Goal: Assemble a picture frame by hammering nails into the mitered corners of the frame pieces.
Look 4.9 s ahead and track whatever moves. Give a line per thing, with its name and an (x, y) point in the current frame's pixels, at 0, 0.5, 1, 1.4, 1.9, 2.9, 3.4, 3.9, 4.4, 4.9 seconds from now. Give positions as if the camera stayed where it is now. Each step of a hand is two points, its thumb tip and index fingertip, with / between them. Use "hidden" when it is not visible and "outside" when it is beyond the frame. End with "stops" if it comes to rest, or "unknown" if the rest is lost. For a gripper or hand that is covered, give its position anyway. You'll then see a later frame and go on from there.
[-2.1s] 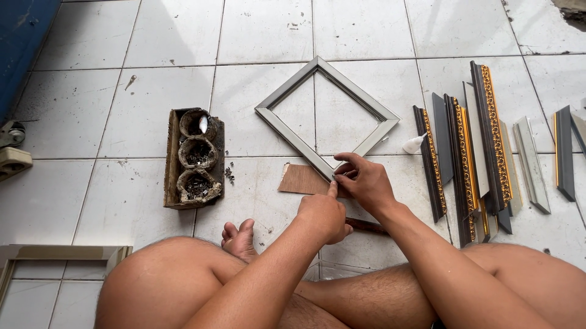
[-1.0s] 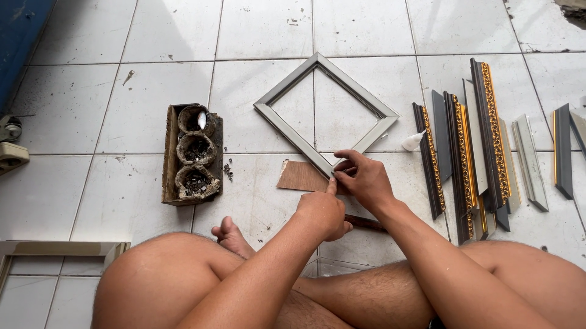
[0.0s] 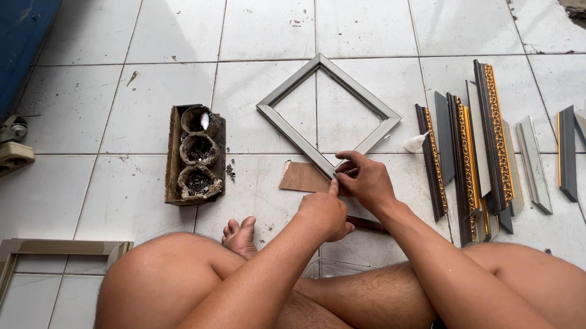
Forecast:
small wooden-handled hammer: (363, 224) (363, 224) (363, 224) (346, 218) (392, 194) (365, 179) (358, 175) (355, 174) (348, 177) (364, 163)
left hand: (350, 229)/(334, 209) (349, 229)/(335, 209) (343, 210)/(334, 203) (319, 198)/(310, 195) (328, 202)/(320, 208) (344, 221)/(336, 209) (343, 228)/(333, 213) (348, 229)/(334, 213) stops
right hand: (339, 177)/(338, 156) (353, 172)/(344, 154) (356, 185)/(349, 181) (352, 219)/(355, 210) (374, 193)/(395, 208) (363, 182)/(362, 172) (360, 179)/(353, 160) (359, 180)/(350, 158) (358, 183)/(345, 162) (364, 172)/(360, 147)

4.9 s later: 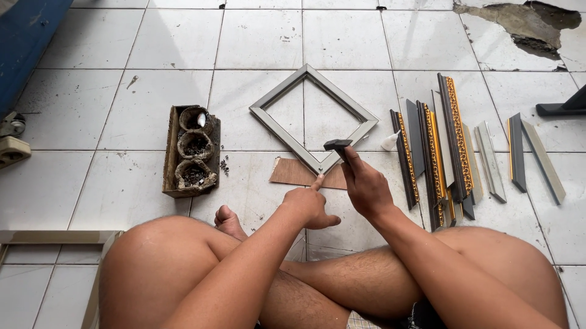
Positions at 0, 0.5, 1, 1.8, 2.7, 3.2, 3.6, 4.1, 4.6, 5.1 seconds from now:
silver-grey picture frame: (314, 118) (315, 118) (315, 119) (315, 119) (311, 121) (315, 121) (310, 114) (319, 103) (325, 98) (317, 119)
small wooden-handled hammer: (346, 156) (335, 173) (336, 169) (342, 164) (348, 202) stops
left hand: (335, 220)/(319, 208) (337, 219)/(320, 208) (337, 220)/(321, 208) (336, 222)/(321, 209) (302, 176)/(299, 181) (308, 174)/(302, 176) (292, 141)/(298, 147) (273, 136)/(284, 142) (248, 139)/(272, 139) (314, 145)/(308, 153)
right hand: (347, 167)/(343, 145) (339, 180)/(332, 165) (341, 178)/(332, 162) (343, 172)/(337, 156) (324, 191)/(324, 182) (331, 172)/(315, 161) (334, 150)/(338, 148) (386, 126)/(373, 144) (373, 141)/(368, 153) (331, 166)/(325, 173)

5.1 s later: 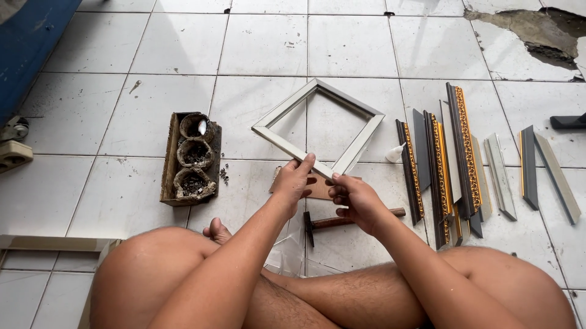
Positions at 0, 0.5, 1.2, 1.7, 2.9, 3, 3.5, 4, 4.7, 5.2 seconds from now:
left hand: (316, 153)/(310, 161) (305, 161)/(302, 167) (310, 159)/(304, 164) (300, 159)/(299, 167) (313, 202)/(307, 183) (315, 210)/(307, 186) (309, 196)/(310, 187) (299, 147)/(280, 179) (321, 165)/(322, 167) (319, 166)/(315, 170)
right hand: (333, 175)/(326, 182) (360, 164)/(350, 167) (358, 159)/(341, 168) (342, 168)/(339, 176) (331, 175)/(329, 180) (333, 174)/(332, 178) (344, 178)/(344, 173) (331, 175)/(334, 193) (240, 188)/(237, 180) (259, 197)/(259, 194)

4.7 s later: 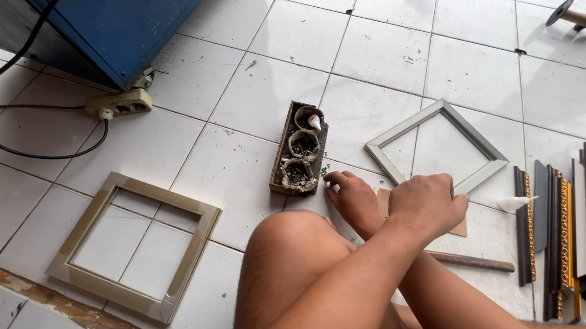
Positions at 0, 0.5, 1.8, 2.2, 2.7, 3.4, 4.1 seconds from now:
silver-grey picture frame: (437, 153) (437, 153) (437, 153) (437, 153) (436, 144) (442, 144) (449, 145)
tiny metal nail: hidden hidden (480, 192) (450, 191) (423, 195) stops
left hand: (455, 196)/(444, 197) (441, 195)/(426, 196) (407, 235)/(409, 225) (418, 234)/(425, 211) (420, 243)/(412, 228) (412, 244)/(414, 226) (411, 244)/(412, 227)
right hand: (329, 190)/(327, 181) (336, 202)/(337, 200) (478, 190)/(474, 188) (446, 197)/(441, 186) (423, 200)/(412, 189) (423, 200)/(425, 176) (424, 201)/(426, 176)

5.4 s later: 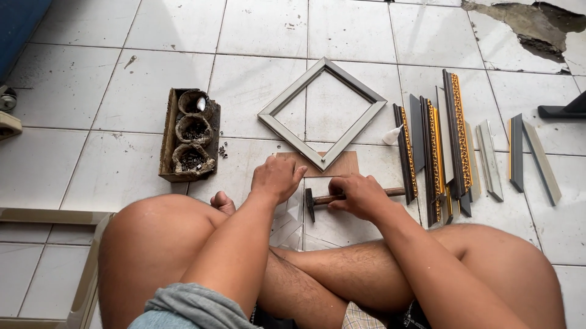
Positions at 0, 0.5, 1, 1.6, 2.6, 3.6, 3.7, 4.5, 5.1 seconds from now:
silver-grey picture frame: (323, 112) (323, 112) (335, 105) (334, 105) (332, 105) (331, 107) stops
small wooden-handled hammer: (346, 196) (386, 156) (360, 159) (349, 159) (357, 143) (355, 145) (358, 141) (345, 159) (348, 153)
left hand: (304, 167)/(292, 175) (337, 188)/(333, 187) (329, 201)/(327, 192) (331, 199)/(327, 189) (332, 201)/(325, 191) stops
right hand: (331, 204)/(332, 194) (366, 159)/(375, 171) (357, 164)/(353, 156) (351, 168)/(343, 149) (355, 156)/(354, 134) (350, 153)/(344, 135) (353, 153)/(352, 133) (343, 166)/(337, 150) (345, 159)/(340, 146)

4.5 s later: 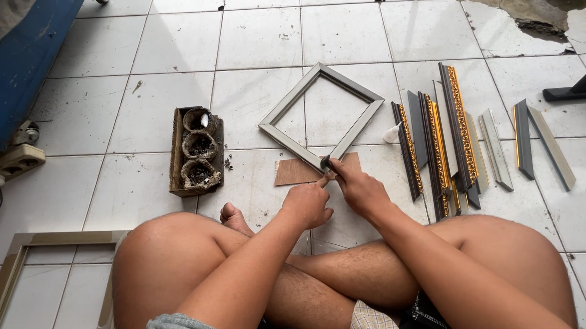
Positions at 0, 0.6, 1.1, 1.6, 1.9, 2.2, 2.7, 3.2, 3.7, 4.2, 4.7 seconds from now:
small wooden-handled hammer: (336, 170) (337, 164) (339, 169) (338, 186) (329, 203) (346, 203) stops
tiny metal nail: hidden hidden hidden hidden hidden hidden hidden hidden hidden (356, 152) (338, 155)
left hand: (329, 212)/(322, 202) (329, 211)/(322, 202) (329, 213)/(322, 204) (302, 129)/(305, 145) (327, 147)/(323, 155) (332, 145)/(330, 150) (324, 133)/(330, 134) (320, 131)/(324, 134) (279, 147)/(281, 153) (336, 197)/(333, 190) (337, 211)/(333, 195)
right hand: (339, 175)/(332, 160) (339, 168)/(334, 155) (343, 174)/(340, 163) (334, 189)/(332, 177) (318, 207)/(311, 199) (290, 188)/(286, 184) (242, 171)/(238, 163) (246, 162)/(252, 160) (257, 150)/(265, 148) (359, 152)/(360, 147) (341, 156)/(339, 153)

